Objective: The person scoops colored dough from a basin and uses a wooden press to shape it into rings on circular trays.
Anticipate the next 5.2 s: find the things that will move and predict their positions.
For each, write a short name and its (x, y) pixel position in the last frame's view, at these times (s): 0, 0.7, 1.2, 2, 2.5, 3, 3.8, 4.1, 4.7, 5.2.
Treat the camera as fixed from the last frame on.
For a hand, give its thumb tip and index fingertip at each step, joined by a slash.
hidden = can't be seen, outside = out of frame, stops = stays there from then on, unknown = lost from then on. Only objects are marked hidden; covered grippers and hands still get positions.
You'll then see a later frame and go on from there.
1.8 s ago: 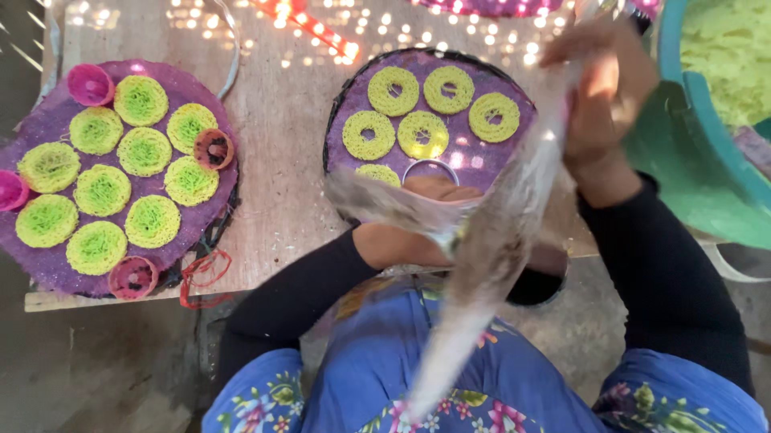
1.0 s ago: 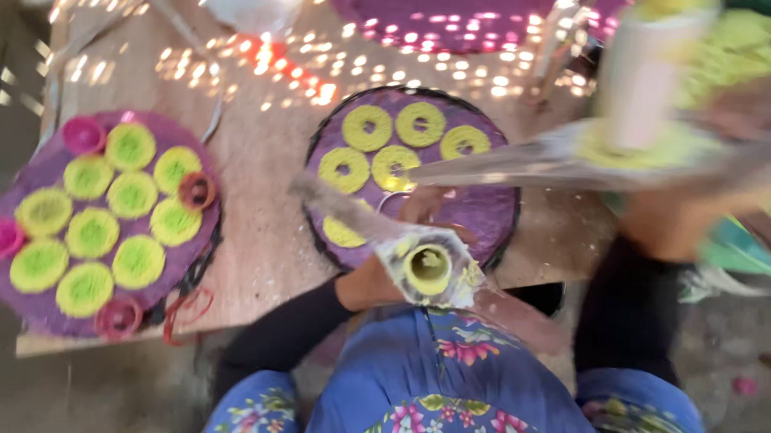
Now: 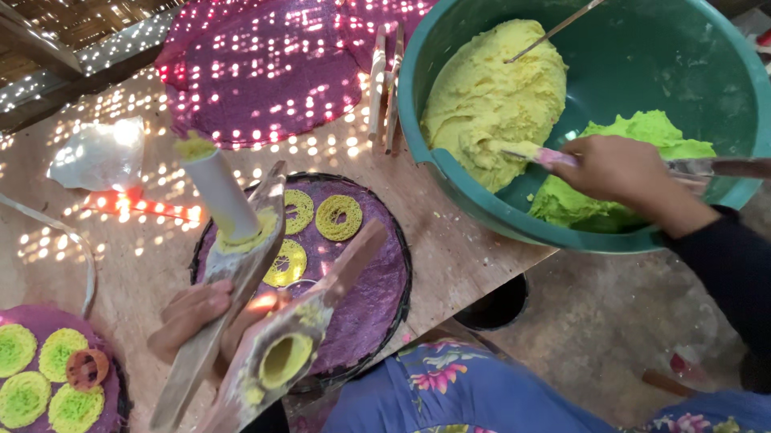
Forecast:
wooden press plunger with white piston: (239, 255) (230, 191) (213, 220) (188, 217) (277, 245) (334, 318) (352, 282) (353, 296) (329, 252) (318, 267)
wooden press base with brass barrel: (284, 358) (320, 250) (288, 247) (248, 235) (157, 284) (199, 299) (316, 327) (343, 327) (322, 285) (314, 298)
dough spatula with pinkish wooden handle: (560, 159) (493, 219) (305, 273) (366, 268) (524, 145) (482, 160) (482, 160) (482, 160) hidden hidden
left hand: (294, 304)/(260, 300) (301, 209)/(286, 215) (278, 216)/(268, 215) (256, 220)/(232, 204) (222, 245)/(192, 226) (269, 259)/(232, 239) (350, 345)/(331, 319) (375, 333)/(347, 305) (127, 285)/(190, 273) (143, 283)/(191, 292)
right hand: (547, 169)/(563, 160) (506, 226)/(505, 214) (368, 272)/(346, 242) (382, 274)/(381, 255) (524, 144)/(551, 145) (359, 271)/(313, 323) (369, 344)/(339, 250) (387, 348)/(358, 256) (405, 224)/(420, 254) (385, 242)/(412, 268)

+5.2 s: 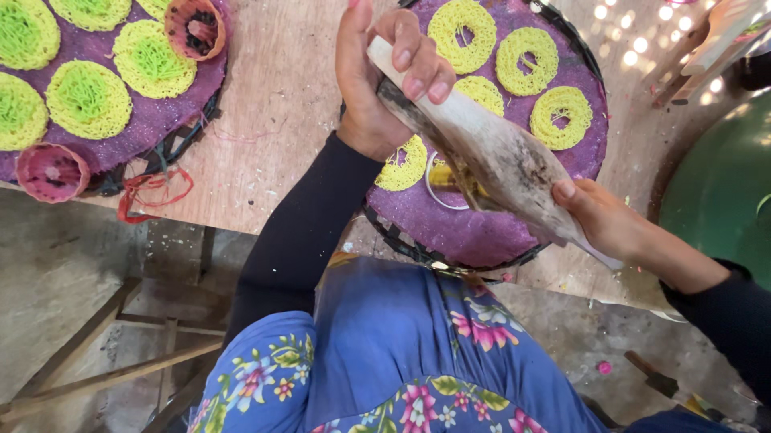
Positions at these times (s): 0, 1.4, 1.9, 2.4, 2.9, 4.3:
wooden press plunger with white piston: (506, 156) (544, 136) (420, 107) (391, 106) (384, 103) (298, 84)
wooden press base with brass barrel: (470, 180) (512, 166) (362, 125) (351, 139) (352, 137) (296, 133)
round purple-lined tray of yellow rings: (476, 130) (476, 130) (476, 130) (476, 130) (476, 130) (459, 130)
left hand: outside/(389, 64) (369, 18)/(468, 32) (448, 148)/(433, 95) (424, 143)/(402, 97) (425, 144)/(403, 94) (364, 112)/(335, 79)
right hand: (560, 183)/(544, 224) (597, 186)/(602, 225) (457, 171)/(438, 142) (467, 161)/(440, 131) (459, 177)/(473, 129) (584, 130)/(591, 117)

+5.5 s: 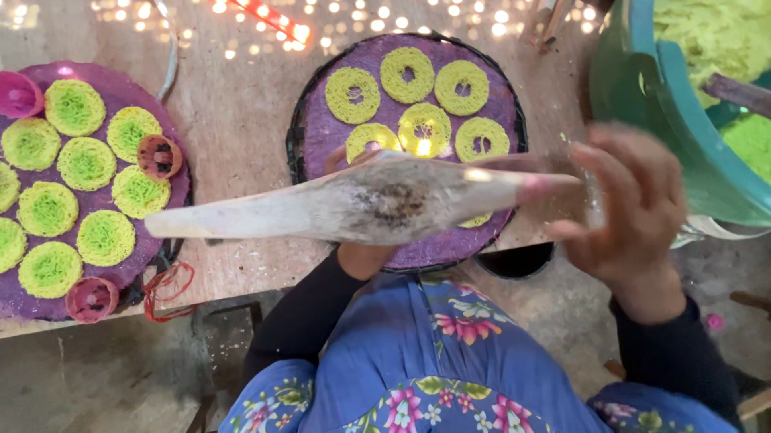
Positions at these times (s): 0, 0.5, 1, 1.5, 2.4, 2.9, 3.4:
wooden press plunger with white piston: (383, 200) (505, 146) (687, 227) (522, 167) (527, 124) (516, 127) (470, 105)
wooden press base with brass barrel: (379, 162) (457, 201) (400, 239) (459, 337) (525, 280) (521, 277) (524, 211)
dough spatula with pinkish wooden handle: (735, 93) (735, 93) (735, 93) (735, 93) outside (750, 122) outside
left hand: (410, 206)/(393, 172) (445, 204)/(464, 153) (423, 263)/(417, 215) (513, 295)/(502, 281) (551, 232)/(549, 205) (545, 217)/(546, 192) (542, 148)/(514, 119)
right hand: (561, 213)/(582, 181) (467, 88)/(481, 37) (600, 151)/(633, 121) (514, 169)/(530, 142) outside (754, 135)/(769, 138) outside

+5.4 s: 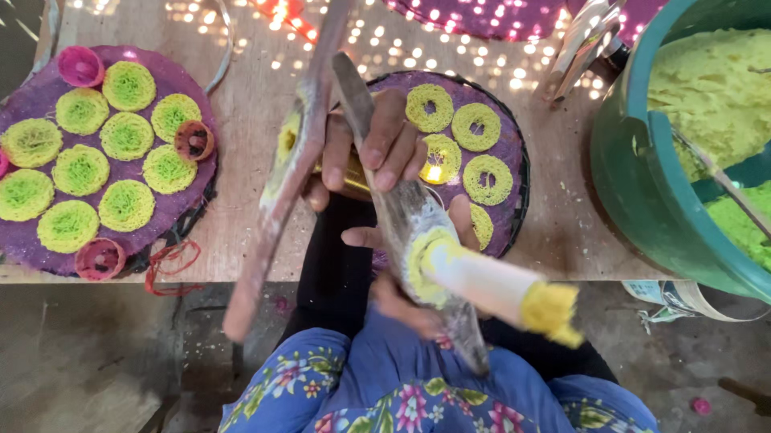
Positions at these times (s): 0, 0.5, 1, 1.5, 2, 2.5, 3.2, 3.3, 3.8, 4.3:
wooden press plunger with white piston: (422, 247) (572, 203) (497, 235) (479, 171) (462, 180) (443, 191) (455, 182) (445, 181) (433, 192) (480, 163)
wooden press base with brass barrel: (293, 147) (412, 215) (442, 249) (436, 205) (440, 216) (421, 219) (436, 210) (429, 208) (416, 216) (447, 185)
left hand: (347, 103)/(345, 92) (428, 234)/(413, 198) (455, 275)/(448, 240) (461, 230)/(450, 178) (283, 126)/(355, 120) (298, 120)/(331, 150) (321, 113)/(344, 141) (306, 111)/(336, 139) (299, 129)/(325, 155) (426, 213)/(414, 132)
right hand: (476, 214)/(380, 240) (544, 236)/(543, 187) (473, 285)/(510, 197) (536, 234)/(486, 228) (531, 213)/(524, 242) (510, 217)/(505, 233) (518, 212)/(539, 227) (504, 211)/(523, 223) (487, 217)/(520, 243) (530, 204)/(522, 221)

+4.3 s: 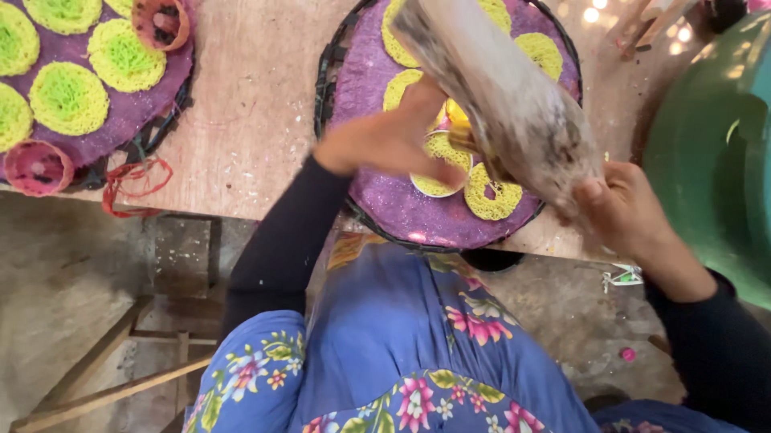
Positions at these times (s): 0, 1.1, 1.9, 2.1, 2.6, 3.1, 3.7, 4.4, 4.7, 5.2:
wooden press plunger with white piston: (536, 120) (286, 121) (457, 117) (443, 116) (404, 124) (425, 123) (385, 128) (463, 121) (396, 89) (337, 88)
wooden press base with brass barrel: (488, 138) (282, 175) (418, 161) (417, 160) (381, 153) (401, 150) (368, 156) (427, 152) (379, 138) (333, 136)
thin white ring mold: (440, 166) (391, 175) (381, 156) (381, 156) (381, 156) (381, 156) (381, 156) (381, 156) (381, 156) (392, 157)
left hand: (470, 177)/(480, 66) (338, 151)/(303, 120) (344, 68)/(350, 7) (167, 31)/(279, 58) (188, 43)/(261, 88) (247, 50)/(294, 88) (182, 55)/(242, 91) (382, 186)/(392, 80) (428, 131)/(406, 83) (390, 125)/(359, 87)
right hand: (589, 187)/(560, 198) (407, 202)/(391, 143) (543, 196)/(519, 179) (523, 151)/(514, 160) (472, 140)/(493, 173) (489, 138)/(533, 175) (443, 148)/(482, 171) (516, 158)/(528, 188) (453, 165)/(452, 137) (405, 184)/(390, 116)

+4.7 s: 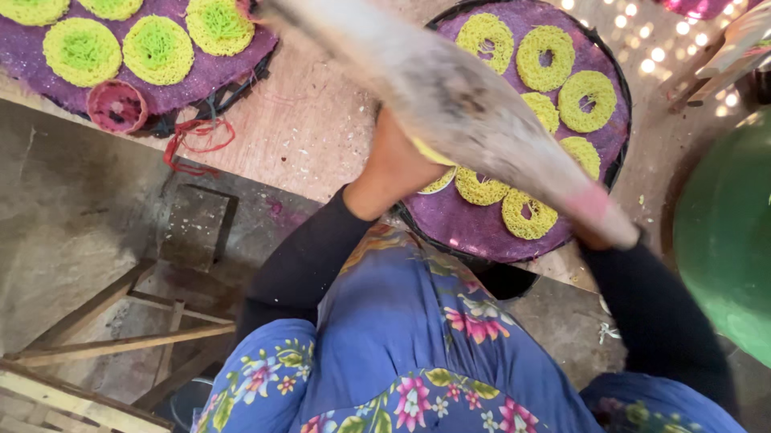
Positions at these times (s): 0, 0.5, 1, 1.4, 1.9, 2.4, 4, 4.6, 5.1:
wooden press plunger with white piston: (452, 102) (396, 94) (399, 87) (413, 99) (403, 105) (399, 106) outside (591, 85) (584, 106)
wooden press base with brass barrel: (428, 147) (384, 139) (385, 134) (399, 144) (393, 151) (390, 152) (575, 261) (478, 266) (512, 287)
thin white ring mold: (429, 166) (437, 166) (476, 237) (469, 219) (477, 220) (490, 223) (433, 189) stops
left hand: (476, 147)/(463, 98) (441, 135)/(417, 95) (442, 131)/(420, 92) (456, 141)/(435, 97) (443, 144)/(423, 106) (441, 145)/(423, 107) (582, 286)/(631, 221) (505, 203)/(550, 179) (553, 196)/(563, 205)
right hand: (492, 182)/(492, 156) (440, 195)/(437, 127) (475, 277)/(473, 198) (467, 258)/(465, 189) (475, 256)/(475, 247) (470, 255)/(471, 245) outside outside outside

